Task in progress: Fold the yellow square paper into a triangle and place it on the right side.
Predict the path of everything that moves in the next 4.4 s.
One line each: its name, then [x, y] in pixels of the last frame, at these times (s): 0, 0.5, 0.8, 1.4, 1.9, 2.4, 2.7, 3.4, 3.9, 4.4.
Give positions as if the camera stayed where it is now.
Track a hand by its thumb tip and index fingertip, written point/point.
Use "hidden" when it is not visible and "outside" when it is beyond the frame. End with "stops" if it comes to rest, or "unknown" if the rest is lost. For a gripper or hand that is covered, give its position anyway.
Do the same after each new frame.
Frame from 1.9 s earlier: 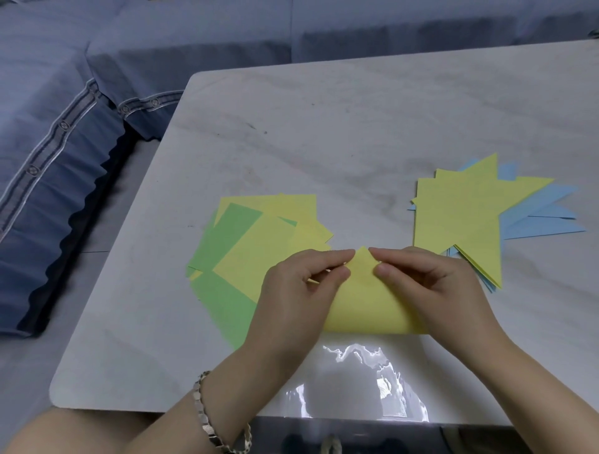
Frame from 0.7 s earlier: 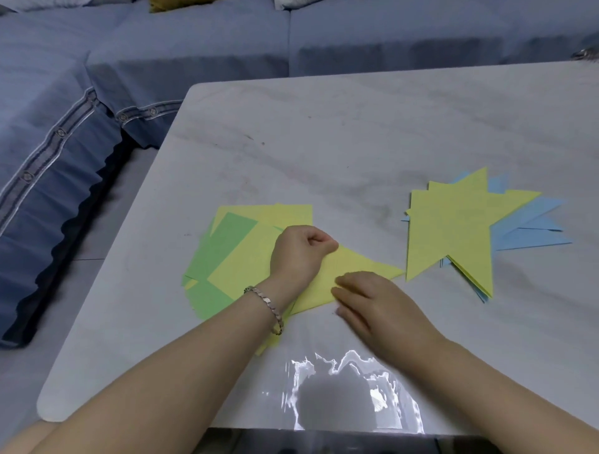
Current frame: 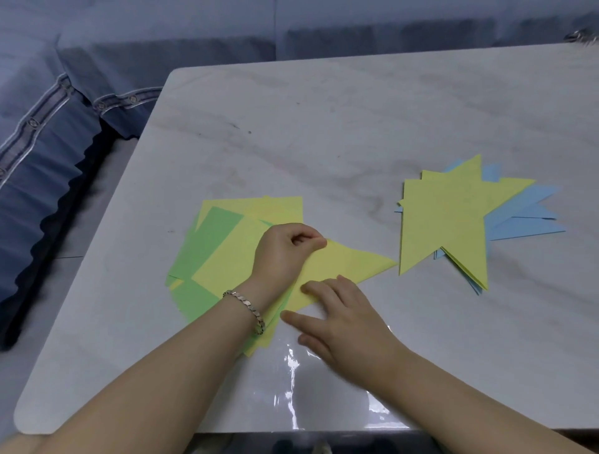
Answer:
yellow square paper: [333, 268] [330, 271] [332, 253] [442, 197] stops
yellow square paper: [236, 260] [236, 260] [236, 260] [263, 265] [265, 283] [281, 293] [332, 294] [342, 313] [342, 317] [338, 310]
left hand: [325, 240]/[323, 243] [325, 240]/[325, 242] [319, 223]/[318, 224] [286, 294]/[254, 243] [248, 273]/[233, 250] [277, 262]/[278, 254] [321, 266]/[333, 277] [335, 275]/[340, 262] [333, 277]/[343, 268] [345, 254]/[345, 251]
right hand: [301, 334]/[293, 314] [380, 289]/[388, 278] [377, 286]/[372, 256] [413, 247]/[404, 228] [322, 300]/[304, 281] [318, 322]/[302, 319] [336, 277]/[345, 282] [340, 276]/[346, 260] [347, 272]/[344, 264] [340, 262]/[335, 258]

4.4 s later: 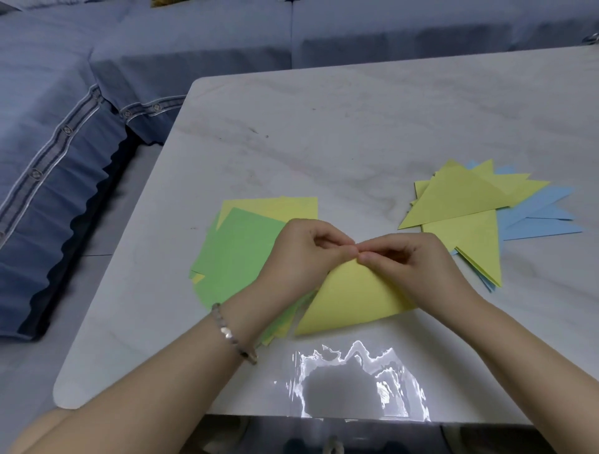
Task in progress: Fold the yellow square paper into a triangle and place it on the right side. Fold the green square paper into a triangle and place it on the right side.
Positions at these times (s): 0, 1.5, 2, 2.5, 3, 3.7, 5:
yellow square paper: [352, 298] [345, 265] [346, 266] [368, 247] [441, 224] stops
green square paper: [241, 255] [241, 255] [241, 255] [241, 255] [266, 239] [326, 280] [373, 289]
left hand: [358, 249]/[359, 245] [340, 236]/[342, 236] [340, 235]/[342, 236] [333, 231]/[340, 214] [284, 269]/[272, 232] [282, 231]/[291, 242] [355, 268]/[361, 252]
right hand: [354, 256]/[349, 251] [341, 310]/[342, 294] [403, 285]/[409, 277] [390, 245]/[384, 235] [358, 275]/[345, 262] [360, 289]/[345, 301] [367, 265]/[375, 252]

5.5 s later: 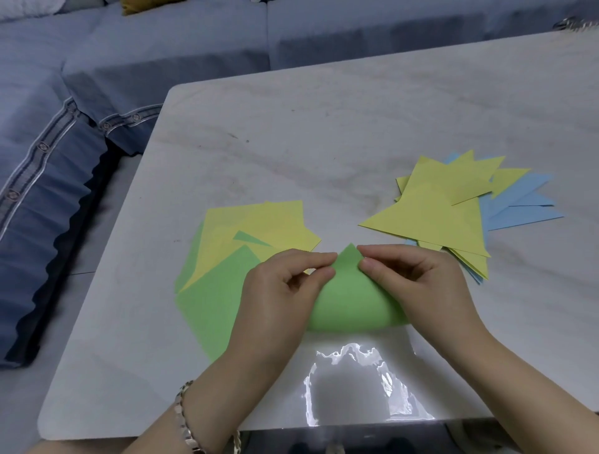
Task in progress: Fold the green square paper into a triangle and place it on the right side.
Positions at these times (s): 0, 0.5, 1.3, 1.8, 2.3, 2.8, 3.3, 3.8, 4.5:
green square paper: [353, 300] [353, 305] [329, 270] [330, 269] [333, 268] [332, 270] [331, 263] [416, 219] [431, 209]
green square paper: [220, 300] [220, 300] [220, 300] [220, 300] [220, 300] [220, 300] [220, 300] [248, 305] [260, 307]
left hand: [335, 267]/[349, 258] [336, 270]/[351, 255] [327, 240]/[327, 245] [325, 241]/[326, 244] [324, 242]/[326, 244] [323, 243]/[326, 244] [325, 233]/[328, 236] [274, 276]/[234, 236] [276, 238]/[268, 245]
right hand: [355, 262]/[356, 250] [357, 263]/[352, 254] [339, 298]/[334, 284] [321, 318]/[313, 307] [317, 326]/[315, 312] [362, 294]/[362, 286] [385, 291]/[377, 257] [430, 244]/[418, 224] [310, 343]/[291, 272]

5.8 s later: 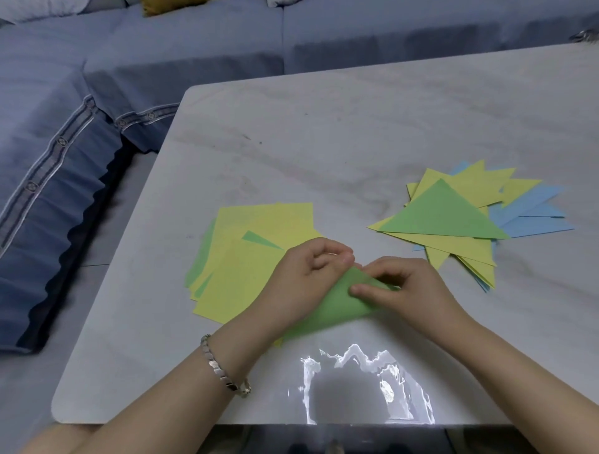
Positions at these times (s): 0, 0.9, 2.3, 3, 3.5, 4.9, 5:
green square paper: [339, 301] [366, 304] [332, 273] [334, 270] [333, 272] [436, 225] [436, 225]
yellow square paper: [241, 283] [241, 283] [241, 283] [241, 283] [241, 283] [258, 298] [258, 296]
left hand: [355, 259]/[356, 258] [350, 281]/[359, 263] [326, 244]/[328, 245] [327, 245]/[328, 246] [326, 245]/[328, 246] [234, 257]/[236, 242] [233, 248]/[242, 247]
right hand: [346, 288]/[352, 288] [368, 270]/[369, 260] [339, 318]/[333, 298] [297, 332]/[291, 315] [389, 293]/[382, 277] [337, 296]/[321, 283] [339, 303]/[321, 288]

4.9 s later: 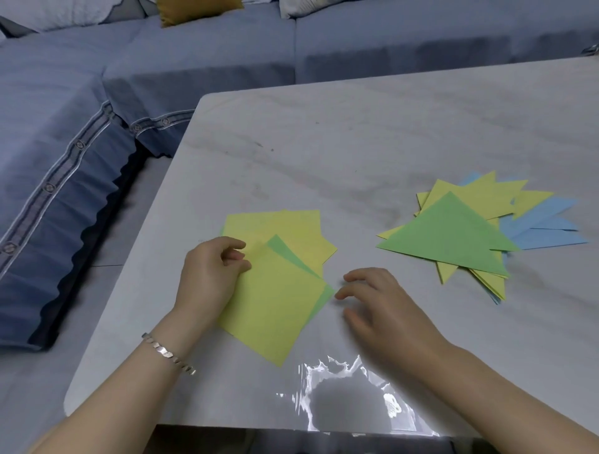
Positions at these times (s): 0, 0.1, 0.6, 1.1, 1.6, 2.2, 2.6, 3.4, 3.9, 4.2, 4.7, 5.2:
yellow square paper: [270, 302] [270, 301] [300, 269] [340, 281] [364, 303] [367, 300] [367, 303] [359, 287] [362, 283] [365, 282] [368, 286] [377, 294]
left hand: [245, 261]/[247, 246] [245, 253]/[253, 251] [266, 221]/[278, 215] [327, 252]/[337, 251] [356, 279]/[360, 258] [352, 274]/[361, 257] [357, 270]/[362, 260] [353, 264]/[351, 263] [353, 264]/[352, 262] [354, 264]/[352, 262] [356, 265]/[353, 262] [364, 264]/[360, 263]
right hand: [347, 302]/[330, 289] [349, 310]/[331, 294] [358, 314]/[328, 275] [357, 303]/[362, 305] [363, 277]/[375, 255] [372, 269]/[369, 259] [371, 270]/[367, 254] [365, 318]/[356, 304] [341, 330]/[332, 318] [325, 337]/[318, 330] [396, 324]/[391, 308] [409, 287]/[414, 256]

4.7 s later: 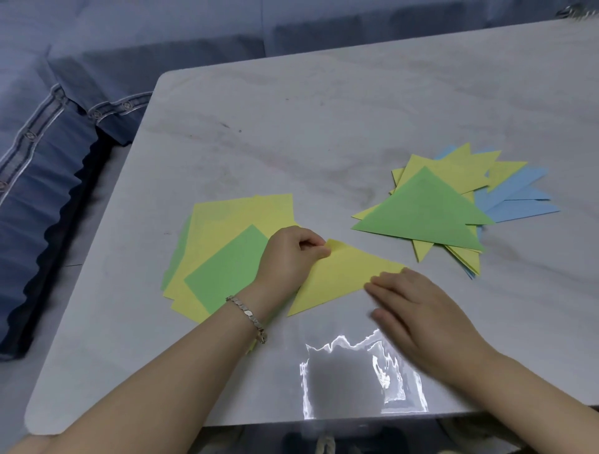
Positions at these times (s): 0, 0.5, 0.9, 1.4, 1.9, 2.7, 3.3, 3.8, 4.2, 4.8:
yellow square paper: [337, 273] [345, 283] [410, 224] [415, 226] stops
green square paper: [229, 269] [229, 269] [255, 288] [239, 273] [292, 244] [343, 289] [345, 298] [340, 302] [310, 266] [319, 259]
left hand: [331, 248]/[328, 247] [338, 248]/[333, 248] [259, 266]/[228, 225] [221, 248]/[213, 227] [280, 234]/[284, 226] [338, 262]/[340, 243] [343, 262]/[343, 248] [343, 267]/[339, 253] [314, 238]/[314, 237] [312, 239]/[312, 239]
right hand: [372, 307]/[368, 291] [384, 269]/[389, 237] [433, 224]/[419, 217] [334, 283]/[319, 281] [338, 278]/[313, 260] [345, 260]/[361, 250] [348, 256]/[351, 247] [343, 257]/[342, 255] [334, 279]/[329, 250] [279, 330]/[277, 304]

